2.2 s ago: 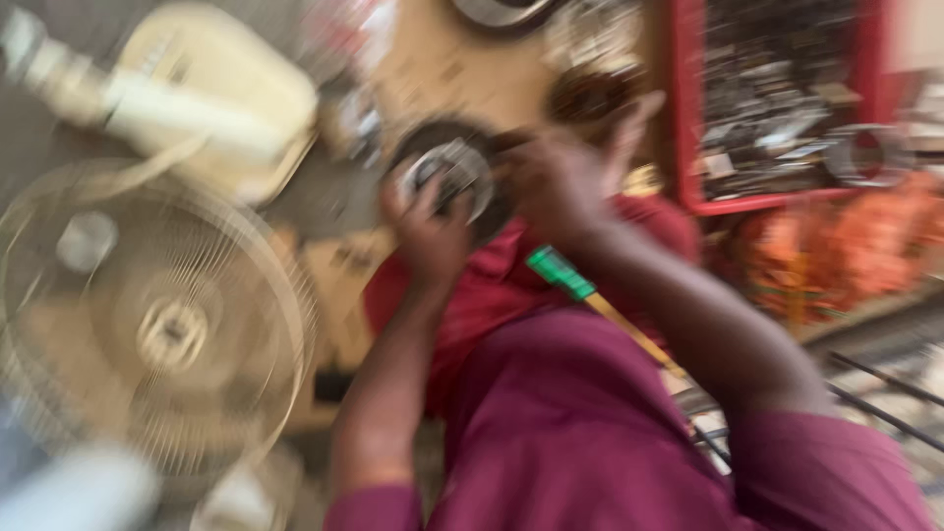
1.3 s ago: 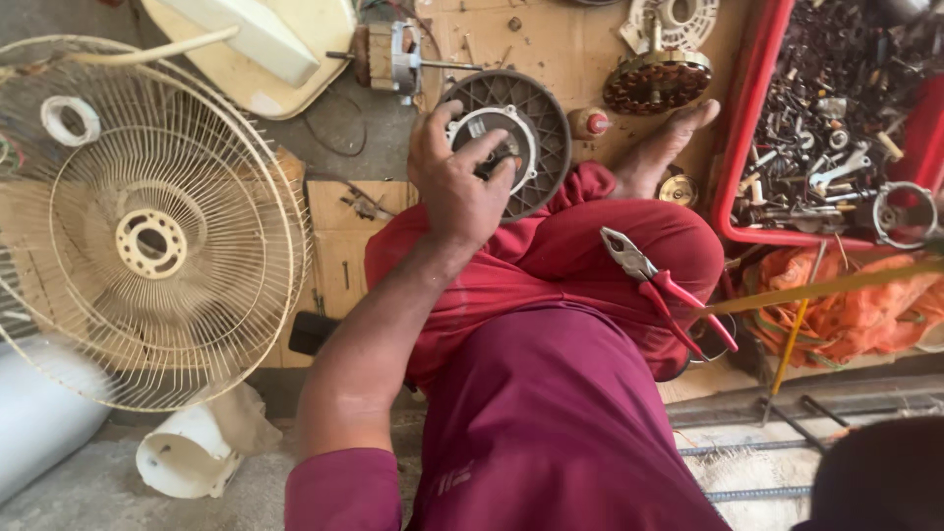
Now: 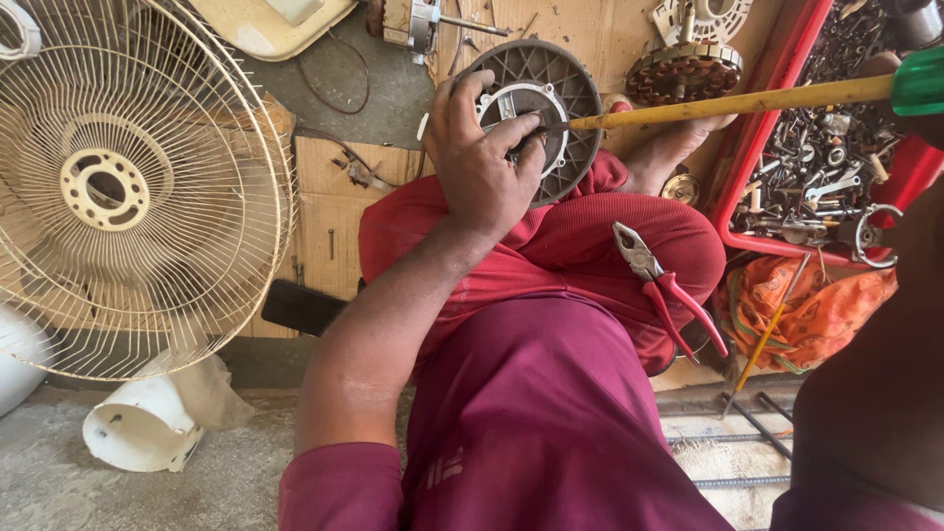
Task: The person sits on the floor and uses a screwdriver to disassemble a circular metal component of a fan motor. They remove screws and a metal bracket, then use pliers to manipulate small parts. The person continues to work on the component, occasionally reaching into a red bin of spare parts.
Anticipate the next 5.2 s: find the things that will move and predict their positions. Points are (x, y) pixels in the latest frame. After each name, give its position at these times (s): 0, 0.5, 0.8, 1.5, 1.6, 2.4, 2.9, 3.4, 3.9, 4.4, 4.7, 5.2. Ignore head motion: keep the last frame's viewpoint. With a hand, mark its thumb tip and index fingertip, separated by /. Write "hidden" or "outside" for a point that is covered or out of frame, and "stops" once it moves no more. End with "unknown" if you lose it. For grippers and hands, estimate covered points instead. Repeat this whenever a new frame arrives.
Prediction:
green-handled screwdriver with yellow shaft: (819, 94) (763, 136) (731, 146) (573, 281) (618, 180) (747, 89) (720, 110) (724, 64) (751, 88) (723, 105) (735, 88) (777, 75)
left hand: (540, 143)/(535, 122) (535, 144)/(530, 124) (535, 147)/(530, 129) (524, 155)/(523, 131) (525, 153)/(522, 127) (529, 146)/(526, 123) (532, 144)/(524, 123) (528, 147)/(524, 125) (526, 143)/(519, 124) (527, 145)/(522, 124) (530, 150)/(525, 127) (539, 144)/(531, 123)
right hand: (850, 112)/(869, 47) (819, 165)/(833, 106) (786, 160)/(798, 105) (765, 132)/(781, 73) (754, 136)/(769, 76) (739, 154)/(751, 106) (730, 145)/(747, 95) (744, 133)/(760, 86) (764, 130)/(782, 86) (773, 110)/(816, 48) (815, 94)/(841, 1) (888, 86)/(889, 47)

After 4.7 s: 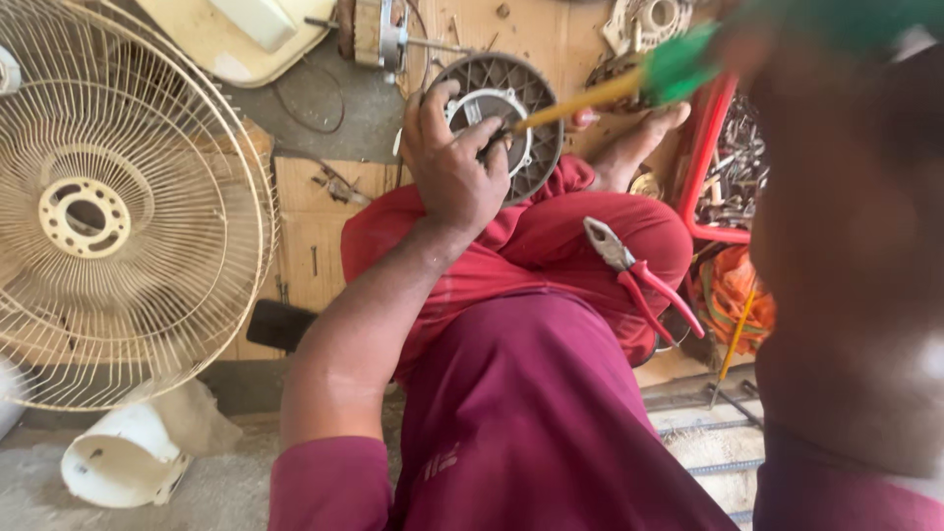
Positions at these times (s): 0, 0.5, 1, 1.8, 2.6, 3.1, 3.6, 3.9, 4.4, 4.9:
green-handled screwdriver with yellow shaft: (671, 69) (714, 64) (670, 113) (704, 87) (704, 118) (695, 57) (732, 79) (721, 55) (699, 70) (716, 100)
right hand: (738, 70)/outside (807, 67)/(805, 33) (718, 137)/(733, 63) (750, 94)/(705, 63) (728, 130)/(716, 98) (740, 83)/(728, 65) (779, 63)/(772, 10) (785, 48)/(773, 2) (821, 99)/(832, 48) (785, 95)/(828, 30)

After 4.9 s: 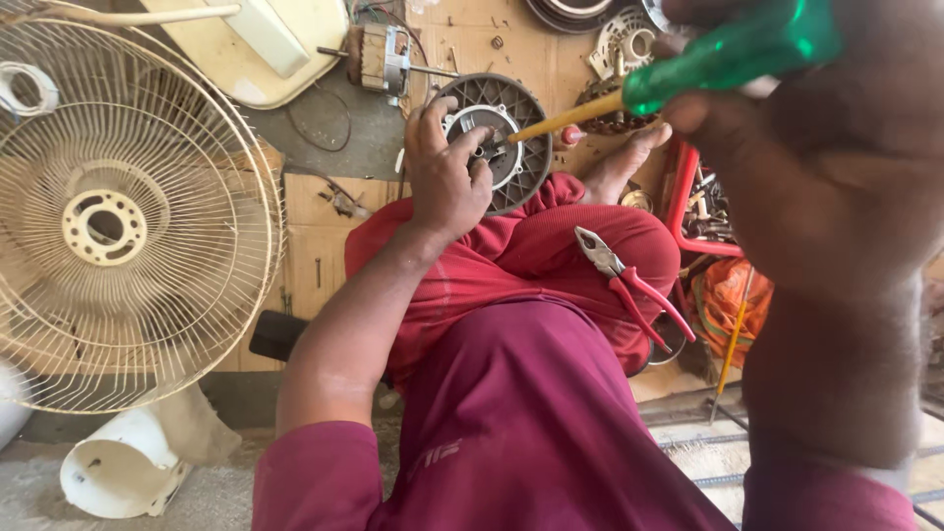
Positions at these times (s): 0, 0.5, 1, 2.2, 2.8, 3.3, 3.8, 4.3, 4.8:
green-handled screwdriver with yellow shaft: (664, 84) (816, 49) (788, 385) (654, 345) (583, 338) (585, 325) (587, 328) (576, 338) (568, 356)
round silver metal motor end cover: (481, 145) (496, 141) (484, 102) (467, 113) (470, 134) (467, 131) (479, 131) (469, 137) (496, 151)
left hand: (478, 162)/(484, 133) (477, 144)/(477, 103) (502, 134)/(467, 69) (395, 53)/(498, 89) (443, 125)/(436, 143) (446, 160)/(457, 185) (426, 175)/(425, 169) (432, 160)/(426, 140) (444, 142)/(416, 101)
right hand: (718, 77)/(744, 22) (714, 212)/(751, 165) (778, 364)/(776, 333) (670, 318)/(654, 268) (599, 311)/(579, 264) (592, 299)/(569, 260) (593, 300)/(573, 262) (583, 307)/(561, 266) (598, 306)/(588, 270)

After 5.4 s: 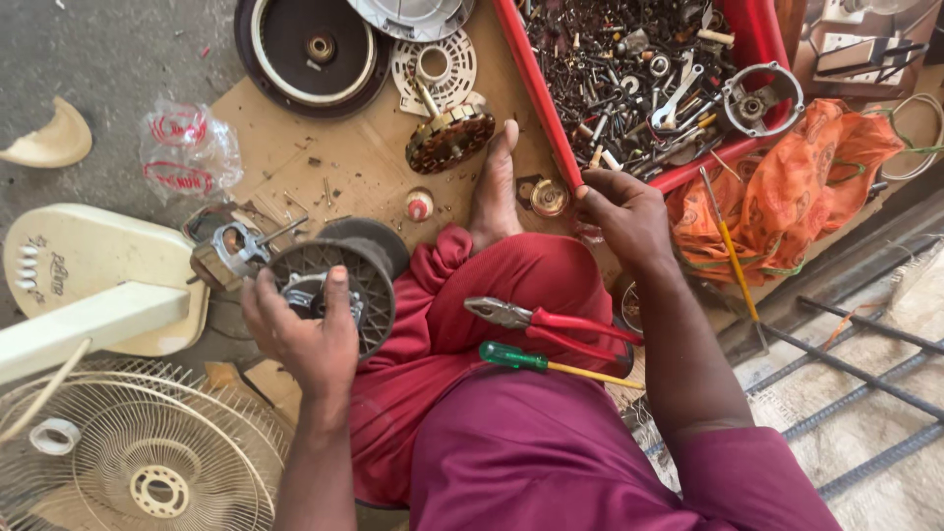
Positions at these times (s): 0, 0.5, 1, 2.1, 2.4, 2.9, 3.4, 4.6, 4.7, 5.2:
round silver metal motor end cover: (317, 299) (326, 287) (333, 284) (337, 297) (338, 292) (335, 286) (330, 287) (322, 298) stops
small dark metal fastener: hidden hidden hidden hidden hidden hidden (590, 3) (556, 199) (535, 202) (494, 225)
left hand: (341, 277)/(265, 272) (332, 258)/(264, 264) (337, 265)/(273, 261) (336, 272)/(274, 271) (339, 270)/(277, 268) (338, 265)/(278, 262) (333, 265)/(273, 267) (341, 260)/(276, 270) (342, 259)/(279, 269) (344, 256)/(284, 265)
right hand: (583, 189)/(581, 177) (582, 142)/(584, 147) (578, 142)/(577, 153) (571, 139)/(570, 149) (583, 8)/(585, 1) outside (602, 1)/outside (573, 190)/(556, 190) (554, 194)/(541, 195) (506, 225)/(498, 218)

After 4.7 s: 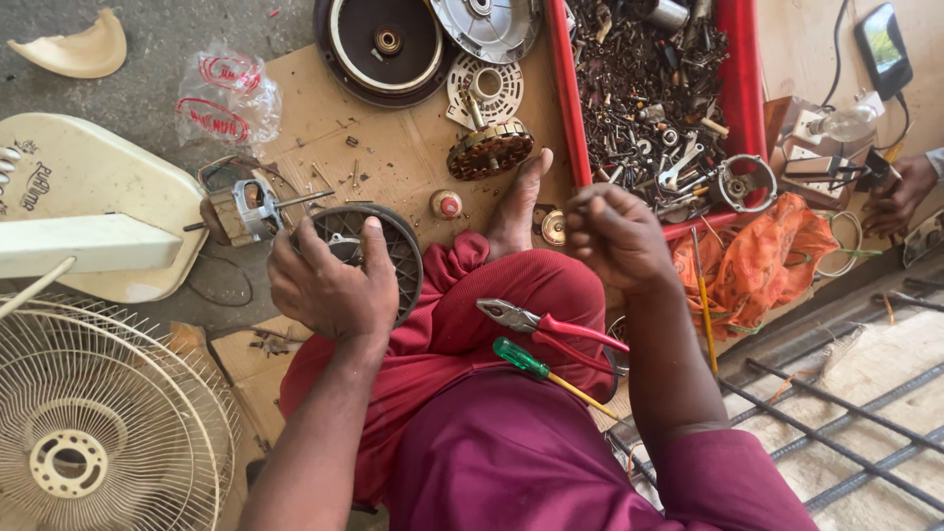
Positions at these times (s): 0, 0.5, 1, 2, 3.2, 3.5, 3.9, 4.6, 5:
round silver metal motor end cover: (342, 258) (343, 257) (340, 256) (340, 256) (368, 255) (368, 255) (368, 255) (368, 255) (355, 246)
small dark metal fastener: (578, 207) (524, 227) (528, 230) (533, 220) (517, 256) (512, 259) (516, 257) (512, 256) (505, 249)
left hand: (372, 222)/(303, 217) (372, 222)/(306, 216) (369, 222)/(302, 214) (368, 223)/(303, 213) (513, 261)/(518, 257) (506, 265)/(514, 257) (504, 263)/(513, 254) (505, 261)/(513, 255) (368, 255)/(345, 236)
right hand: (599, 203)/(586, 201) (538, 228)/(530, 221) (541, 231)/(536, 221) (542, 224)/(540, 209) (525, 265)/(511, 251) (523, 268)/(508, 253) (527, 264)/(515, 247) (524, 259)/(517, 252) (518, 250)/(510, 238)

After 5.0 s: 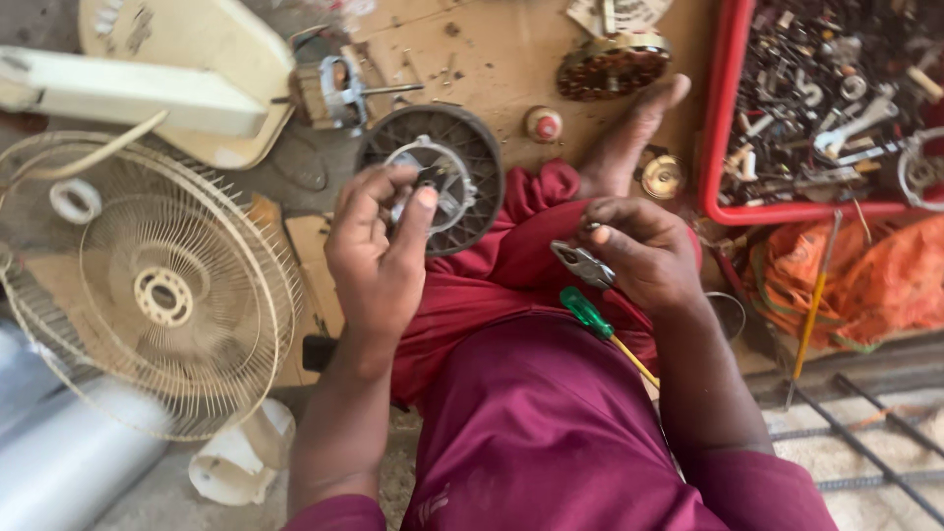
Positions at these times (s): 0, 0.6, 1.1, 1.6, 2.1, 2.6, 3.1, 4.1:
green-handled screwdriver with yellow shaft: (608, 333) (608, 333) (608, 333) (608, 333) (608, 333) (608, 333) (621, 343) (583, 177)
round silver metal motor end cover: (428, 184) (442, 193) (438, 197) (436, 195) (439, 191) (436, 188) (447, 183) (456, 184)
small dark metal fastener: (588, 227) (544, 170) (497, 186) hidden hidden hidden hidden hidden
left hand: (434, 202)/(416, 175) (459, 236)/(401, 177) (431, 201)/(409, 182) (463, 216)/(403, 170) (494, 195)/(408, 154) (489, 184)/(426, 165) (465, 191)/(440, 167) (463, 200)/(447, 169)
right hand: (603, 233)/(598, 217) (551, 180)/(551, 165) (501, 193)/(499, 176) (540, 93)/(544, 77) (526, 81)/(525, 71) (553, 60)/(562, 51) (590, 332)/(601, 308) (638, 207)/(623, 186)

